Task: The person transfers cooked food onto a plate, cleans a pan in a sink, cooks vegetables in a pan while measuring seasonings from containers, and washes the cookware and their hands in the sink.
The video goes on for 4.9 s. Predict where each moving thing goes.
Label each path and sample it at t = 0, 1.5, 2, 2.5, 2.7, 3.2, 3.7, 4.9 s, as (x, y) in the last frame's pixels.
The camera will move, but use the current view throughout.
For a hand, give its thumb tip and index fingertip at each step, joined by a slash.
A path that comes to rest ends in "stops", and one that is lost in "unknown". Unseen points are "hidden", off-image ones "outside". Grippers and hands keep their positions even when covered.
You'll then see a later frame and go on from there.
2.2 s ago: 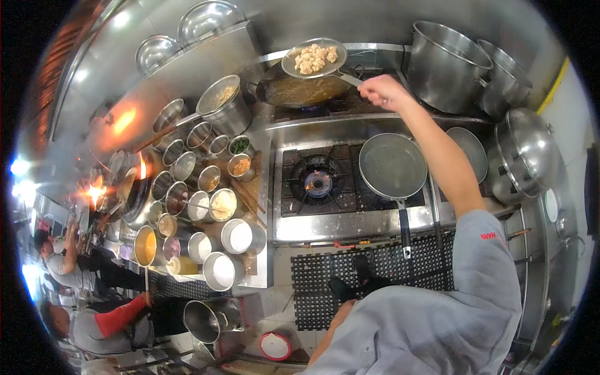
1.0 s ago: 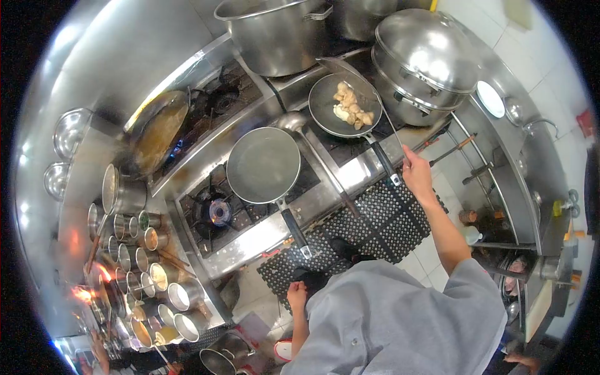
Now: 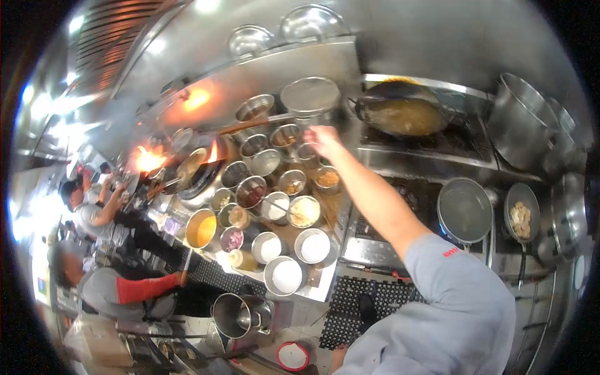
gray frying pan with black handle: (521, 215) (524, 234) (481, 313) outside outside outside outside outside
long steel ladle: (493, 230) (561, 221) (515, 280) (438, 367) outside outside outside (409, 372)
batch of fried food pieces: (520, 219) (515, 242) (474, 296) (381, 370) outside outside outside (366, 374)
left hand: (346, 337)/(347, 341) (522, 289)/(518, 289) (494, 365)/(491, 365) outside outside outside outside outside
right hand: (312, 125)/(308, 130) (553, 294)/(554, 286) (545, 311)/(542, 301) (506, 362)/(497, 354) (494, 374)/(484, 368) (480, 368)/(464, 368) (486, 363)/(471, 362) (466, 357)/(453, 357)

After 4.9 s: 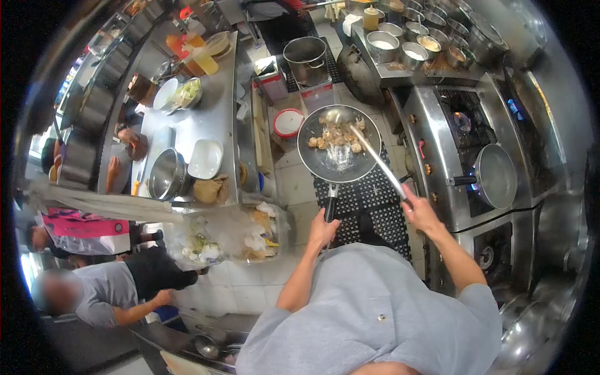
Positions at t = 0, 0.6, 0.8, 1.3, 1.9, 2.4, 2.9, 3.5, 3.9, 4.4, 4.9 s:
gray frying pan with black handle: (338, 144) (328, 150) (325, 157) (323, 134) (332, 150) (326, 152) (323, 151) (324, 150) (328, 156) (332, 149) (331, 147)
long steel ladle: (370, 152) (370, 170) (377, 168) (405, 123) (374, 162) (379, 170) (371, 175) (369, 176) (370, 193) (370, 184) (369, 175)
batch of fried food pieces: (336, 138) (329, 156) (325, 153) (317, 128) (333, 145) (335, 167) (332, 169) (327, 141) (326, 149) (328, 138) (330, 129)
right hand: (406, 208)/(405, 186) (406, 228)/(406, 206) (424, 236)/(422, 212) (447, 211)/(446, 185) (419, 220)/(418, 198) (429, 207)/(421, 187) (424, 225)/(419, 202) (417, 215)/(410, 195) (416, 233)/(412, 213) (413, 228)/(411, 207) (408, 225)/(408, 203)

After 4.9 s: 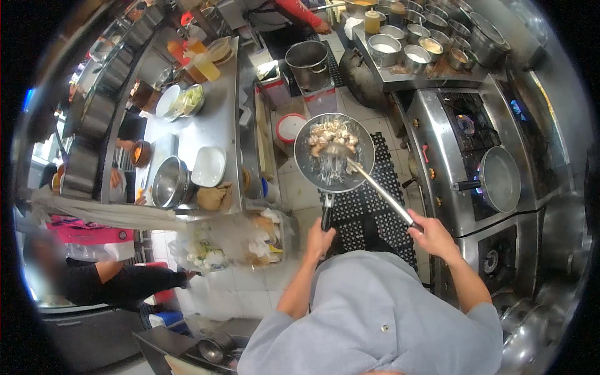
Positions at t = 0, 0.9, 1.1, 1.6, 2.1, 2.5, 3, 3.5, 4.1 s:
gray frying pan with black handle: (334, 154) (326, 156) (325, 144) (340, 165) (331, 152) (315, 146) (292, 122) (294, 123) (305, 105)
long steel ladle: (372, 183) (376, 174) (378, 170) (397, 185) (385, 176) (347, 149) (321, 141) (343, 127) (349, 96)
batch of fried food pieces: (333, 136) (335, 172) (333, 154) (341, 148) (330, 136) (314, 126) (308, 121) (292, 111) (303, 91)
left hand: (333, 231)/(329, 225) (336, 219)/(333, 216) (339, 207)/(335, 205) (357, 235)/(352, 232) (349, 224)/(345, 220) (324, 216)/(318, 210) (303, 184)/(300, 181) (327, 173)/(322, 172) (334, 163)/(329, 163)
right hand: (412, 233)/(411, 211) (427, 216)/(419, 196) (432, 226)/(427, 204) (447, 225)/(439, 206) (439, 220)/(432, 198) (403, 191)/(398, 171) (375, 162)/(362, 146) (399, 134)/(387, 124) (403, 117)/(392, 106)

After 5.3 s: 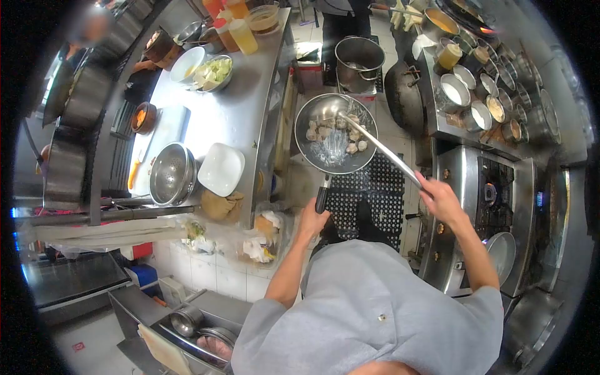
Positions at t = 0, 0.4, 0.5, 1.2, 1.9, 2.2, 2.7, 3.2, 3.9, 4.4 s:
gray frying pan with black handle: (336, 135) (341, 133) (349, 130) (378, 122) (329, 114) (316, 117) (311, 131) (307, 129) (305, 115) (319, 118)
long steel ladle: (379, 144) (392, 141) (401, 164) (403, 166) (364, 154) (314, 149) (256, 173) (252, 167) (254, 135) (351, 111)
batch of fried food pieces: (336, 131) (347, 143) (351, 144) (349, 127) (320, 123) (260, 125) (219, 159) (222, 160) (224, 144) (224, 144)
left hand: (325, 210)/(321, 204) (338, 206)/(331, 201) (348, 200)/(338, 190) (371, 201)/(365, 194) (331, 187)/(326, 181) (319, 188)/(314, 181) (316, 200)/(313, 193) (313, 197)/(310, 191) (316, 185)/(311, 179) (332, 195)/(322, 186)
right hand: (424, 194)/(419, 172) (435, 191)/(430, 174) (434, 208)/(431, 191) (439, 204)/(431, 201) (414, 187)/(398, 183) (387, 186)/(366, 180) (321, 190)/(306, 189) (310, 192)/(300, 180) (326, 173)/(312, 150) (414, 162)/(403, 136)

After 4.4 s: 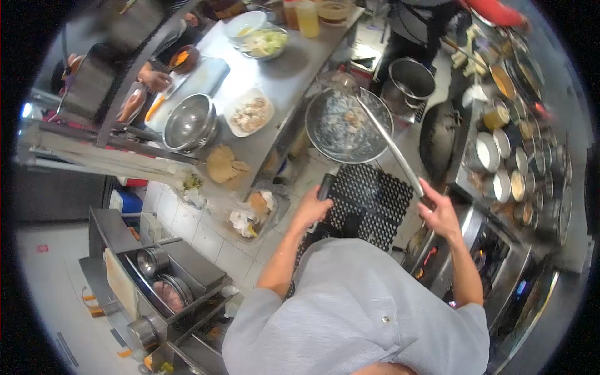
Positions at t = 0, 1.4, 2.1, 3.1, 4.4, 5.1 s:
gray frying pan with black handle: (349, 126) (378, 155) (363, 166) (296, 196) outside outside
long steel ladle: (381, 132) (415, 214) (404, 210) (269, 162) (197, 332) outside
left hand: (331, 203)/(325, 190) (363, 207)/(359, 197) (342, 226)/(337, 212) (270, 310)/(268, 299) outside outside
right hand: (420, 206)/(420, 177) (431, 263)/(433, 244) (423, 261)/(425, 240) (320, 214)/(314, 182) (251, 351)/(244, 337) outside

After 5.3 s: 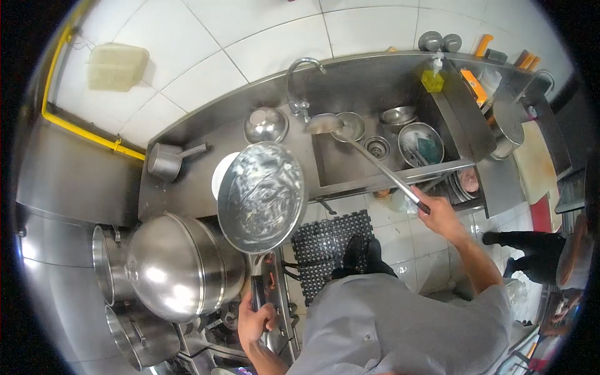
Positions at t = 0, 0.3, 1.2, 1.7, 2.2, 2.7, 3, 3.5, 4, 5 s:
gray frying pan with black handle: (262, 199) (254, 204) (290, 185) (351, 131) (352, 139) stops
long steel ladle: (367, 156) (382, 145) (392, 153) (444, 192) (414, 173) (345, 148) (339, 142) (337, 135) (332, 130) (328, 134)
green scouring sponge: (428, 150) (428, 150) (428, 150) (428, 150) (428, 150) (428, 150) (423, 144) (353, 129) (348, 128) (337, 136)
left hand: (273, 306)/(267, 295) (279, 308)/(272, 299) (294, 295)/(288, 285) (341, 195)/(338, 192) (359, 186)/(355, 187) (326, 180)/(326, 177) (318, 174)/(319, 170) (317, 160)/(315, 161) (309, 157)/(305, 159) (305, 164)/(297, 158)
right hand: (419, 208)/(411, 182) (404, 165)/(400, 157) (434, 177)/(422, 162) (485, 237)/(479, 217) (426, 209)/(420, 207) (417, 150)/(416, 148) (424, 149)/(431, 143) (365, 133)/(355, 125) (348, 128)/(344, 121) (343, 136)/(334, 140)

